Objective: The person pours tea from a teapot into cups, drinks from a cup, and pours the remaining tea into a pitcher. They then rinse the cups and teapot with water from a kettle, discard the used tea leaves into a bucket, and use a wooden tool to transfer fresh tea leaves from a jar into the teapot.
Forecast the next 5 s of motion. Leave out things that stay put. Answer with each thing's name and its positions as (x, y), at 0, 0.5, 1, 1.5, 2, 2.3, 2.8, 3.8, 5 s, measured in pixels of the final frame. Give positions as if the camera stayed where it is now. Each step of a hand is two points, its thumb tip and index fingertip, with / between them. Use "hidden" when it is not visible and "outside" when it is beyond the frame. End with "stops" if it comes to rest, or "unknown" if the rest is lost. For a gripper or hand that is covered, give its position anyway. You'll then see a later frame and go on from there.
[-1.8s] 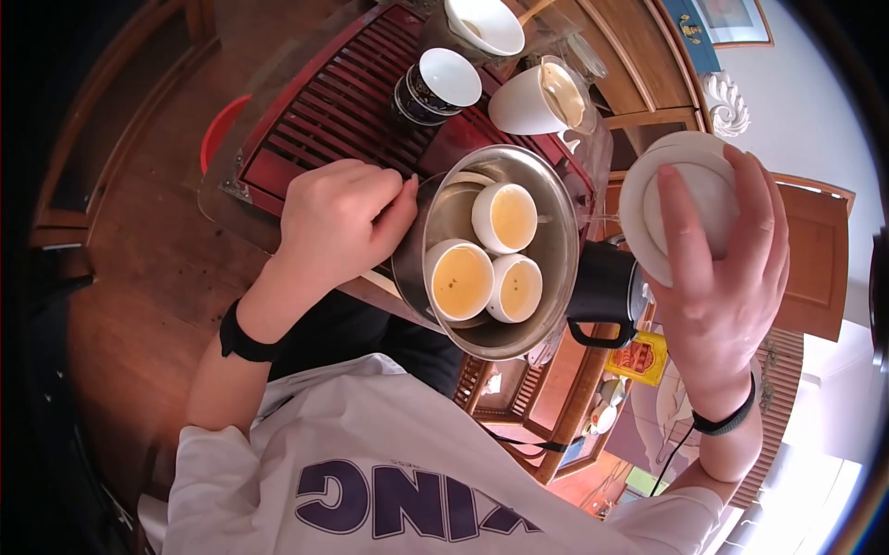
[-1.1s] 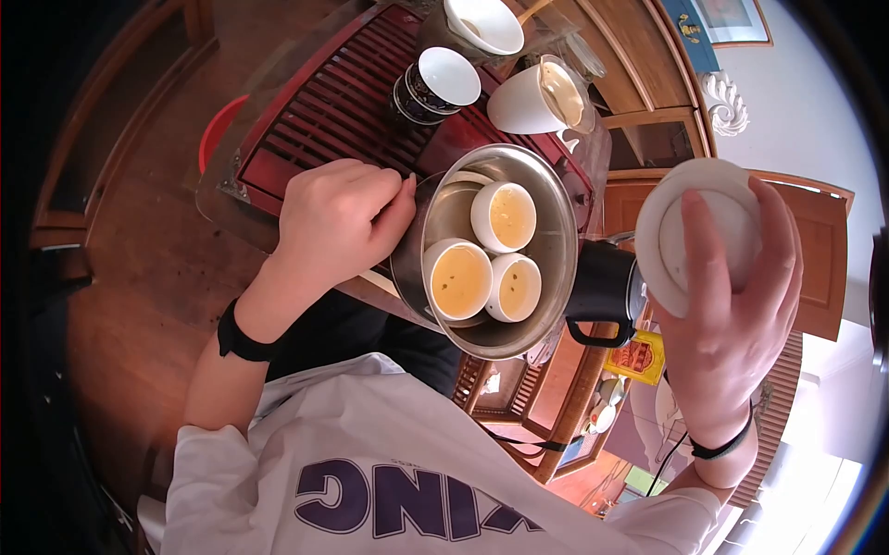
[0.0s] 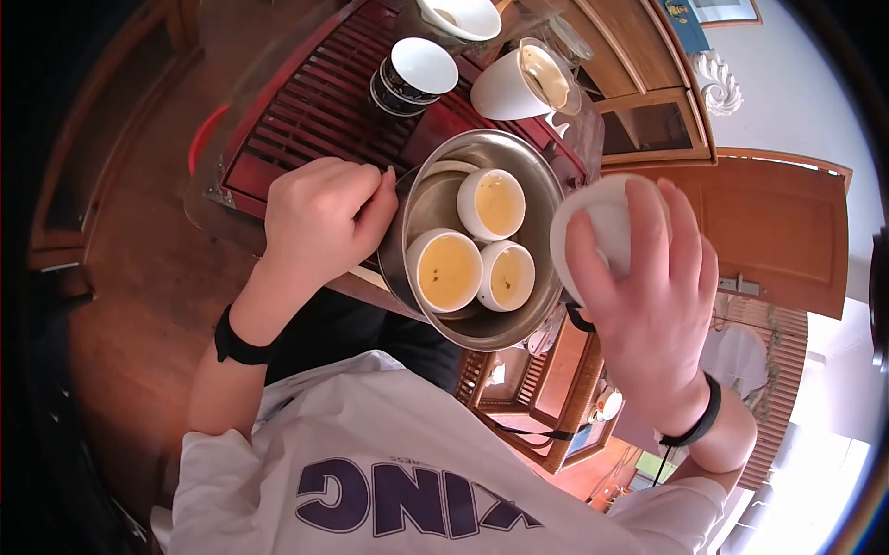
white gaiwan bowl with saucer: (606, 239) (616, 203) (577, 306) (548, 294) (541, 287) (510, 259) (485, 213) hidden (487, 221)
white gaiwan lid: (604, 247) (622, 207) (595, 312) (559, 298) (550, 292) (520, 263) (497, 216) hidden (499, 218)
metal basin with three teacups: (479, 240) (479, 240) (479, 240) (474, 236) (473, 264) (458, 273) (426, 226) (625, 303) (654, 118)
left hand: (388, 175)/(358, 203) (385, 177)/(356, 202) (411, 289)/(370, 172) (418, 312)/(402, 257) (419, 346)/(400, 333) (393, 388)/(345, 381) (345, 367)/(267, 369) (575, 373)/(589, 334) (388, 175)/(355, 206)
right hand: (613, 252)/(587, 215) (621, 227)/(626, 176) (558, 323)/(606, 292) (525, 316)/(579, 280) (516, 312)/(577, 268) (484, 295)/(556, 235) (451, 255)/(542, 186) (656, 381)/(615, 323) (631, 125)/(634, 132)

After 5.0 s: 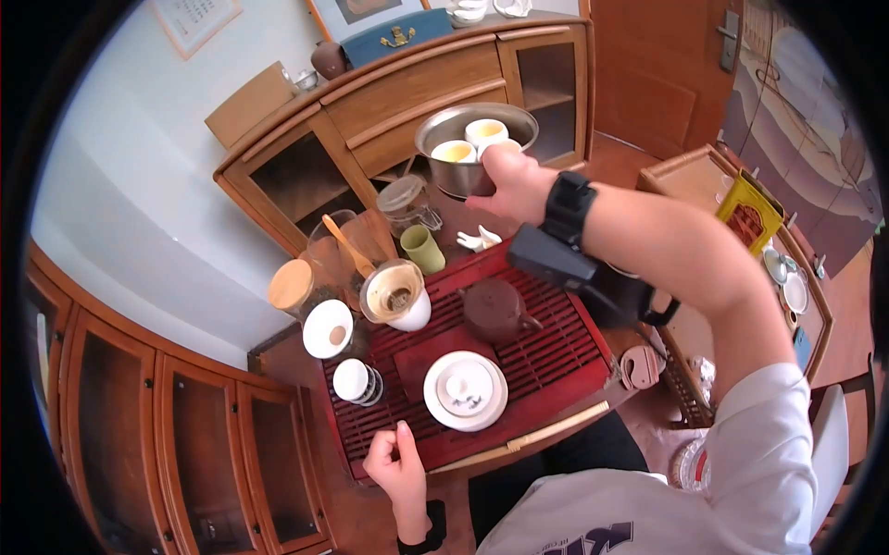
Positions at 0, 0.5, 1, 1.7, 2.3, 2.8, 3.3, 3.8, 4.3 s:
metal basin with three teacups: (475, 148) (507, 162) (498, 167) stops
left hand: (400, 424)/(403, 448) (406, 419)/(408, 443) (407, 418)/(409, 446) (407, 416)/(407, 443) (410, 414)/(411, 442) stops
right hand: (474, 186)/(486, 179) (487, 200)/(505, 188) (490, 208)/(503, 195) (453, 217)/(469, 183) (487, 348)/(472, 272) (505, 332)/(472, 282) (504, 326)/(472, 275) (432, 330)/(395, 250) (394, 329)/(375, 278)

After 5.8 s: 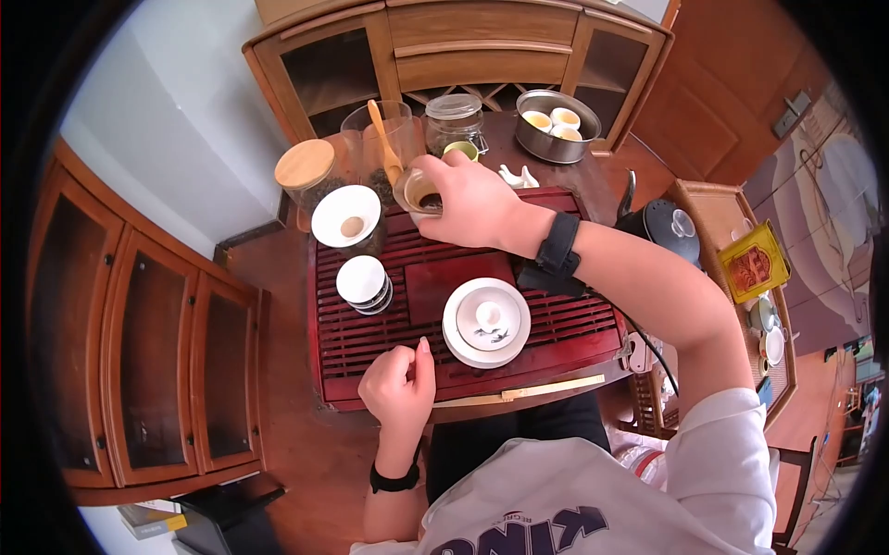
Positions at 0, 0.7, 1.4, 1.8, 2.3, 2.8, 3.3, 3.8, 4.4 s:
white gaiwan lid: (488, 319) (488, 319) (495, 316) (418, 324) (407, 348) (414, 351) stops
white pitcher with strainer: (424, 196) (525, 217) (589, 315) (587, 316) (559, 309) (528, 310) (527, 301) (519, 318) (539, 314)
left hand: (421, 340)/(410, 369) (455, 341)/(437, 329) (494, 324)/(486, 306) (400, 324)/(398, 311) (388, 346)/(385, 337) (400, 349)/(396, 342) stops
right hand: (424, 226)/(419, 168) (526, 248)/(493, 158) (590, 348)/(568, 280) (576, 345)/(566, 278) (582, 341)/(510, 292) (550, 336)/(486, 310) (551, 324)/(490, 297) (549, 339)/(486, 318) (577, 321)/(513, 304)

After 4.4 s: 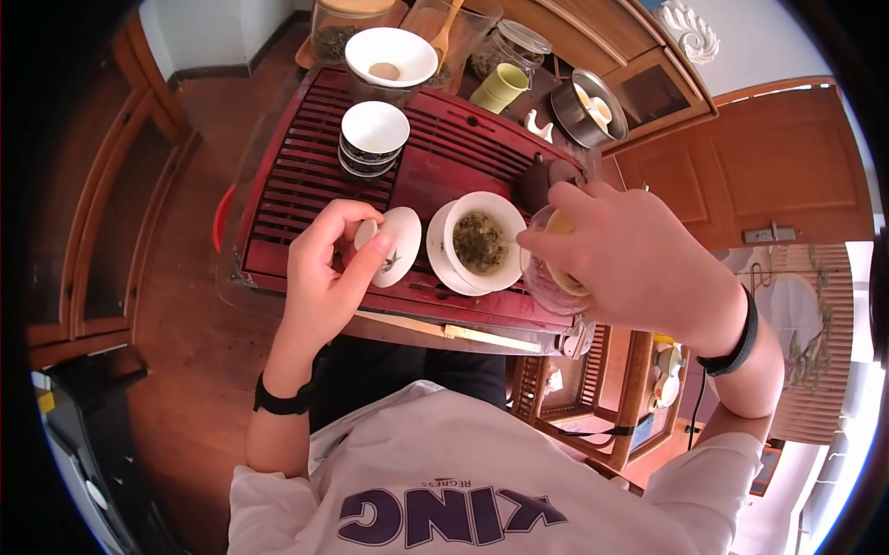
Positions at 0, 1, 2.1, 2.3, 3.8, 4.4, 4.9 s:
white gaiwan lid: (393, 247) (394, 245) (395, 245) (395, 246) (394, 244) (529, 240) (522, 244)
white pitcher with strainer: (558, 261) (569, 232) (576, 227) (555, 209) (501, 111) stops
left hand: (385, 237)/(379, 223) (383, 233)/(378, 222) (383, 233)/(379, 222) (383, 232)/(379, 222) (374, 229)/(373, 217) (491, 239)/(510, 212) (497, 251)/(506, 228)
right hand: (589, 284)/(539, 238) (585, 260)/(569, 244) (583, 259)/(568, 235) (571, 238)/(539, 187) (528, 184)/(599, 90) (544, 288)/(571, 267) (539, 292)/(567, 271)

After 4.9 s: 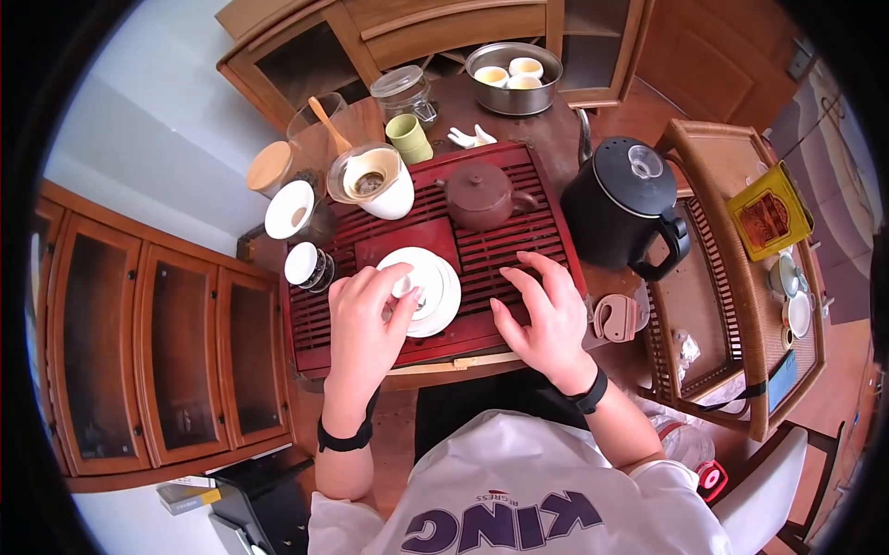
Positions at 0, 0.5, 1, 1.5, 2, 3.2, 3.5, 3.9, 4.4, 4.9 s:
white gaiwan bowl with saucer: (421, 293) (421, 293) (421, 293) (404, 295) (406, 292) (476, 276) stops
white gaiwan lid: (413, 284) (411, 284) (403, 290) (401, 290) (403, 288) (478, 273) stops
brown clay teapot: (479, 196) (479, 196) (479, 196) (479, 196) (479, 196) (479, 196) (479, 196) (479, 196) (477, 195) (479, 171)
left hand: (415, 295)/(409, 274) (414, 302)/(402, 271) (413, 338)/(355, 266) (388, 321)/(350, 271) (378, 328)/(349, 271) (376, 311)/(385, 288) (384, 312)/(388, 294) (386, 312)/(390, 298) stops
right hand: (498, 302)/(508, 270) (496, 303)/(504, 269) (412, 350)/(397, 249) (421, 341)/(365, 281) (423, 334)/(370, 276) (478, 315)/(443, 257) (477, 319)/(443, 253) (506, 209)/(520, 172) (510, 196)/(516, 213) (510, 178)/(512, 198)

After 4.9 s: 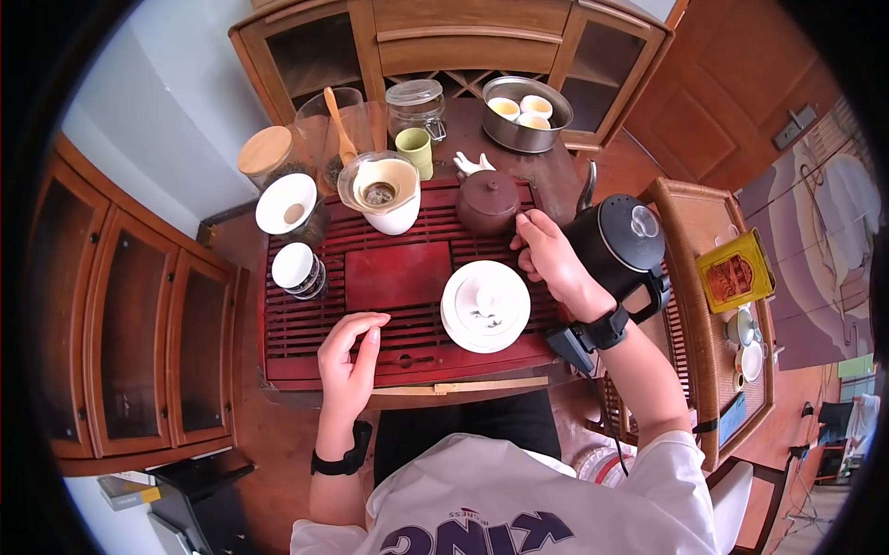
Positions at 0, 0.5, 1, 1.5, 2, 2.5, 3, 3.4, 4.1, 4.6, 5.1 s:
white gaiwan bowl with saucer: (485, 308) (485, 308) (485, 308) (474, 308) (469, 303) (412, 81) (349, 63) (345, 89) (340, 116) (349, 114) (348, 114)
white gaiwan lid: (488, 301) (488, 301) (488, 301) (475, 306) (472, 301) (421, 71) (352, 56) (345, 83) (340, 112) (350, 107) (349, 107)
left hand: (375, 329)/(382, 321) (376, 331)/(381, 321) (376, 330)/(382, 323) (378, 332)/(382, 325) (379, 333)/(382, 326) (370, 332)/(372, 324) (346, 344)/(344, 332) (337, 345)/(335, 328) (339, 345)/(336, 327) (341, 347)/(336, 326) (334, 339)/(332, 320)
right hand: (516, 215)/(514, 234) (495, 326)/(519, 237) (474, 355)/(440, 276) (481, 343)/(440, 280) (488, 337)/(436, 283) (426, 113)/(386, 47) (356, 82)/(340, 48) (354, 102)/(334, 76) (357, 126)/(322, 116) (372, 125)/(332, 106) (374, 98)/(324, 84)

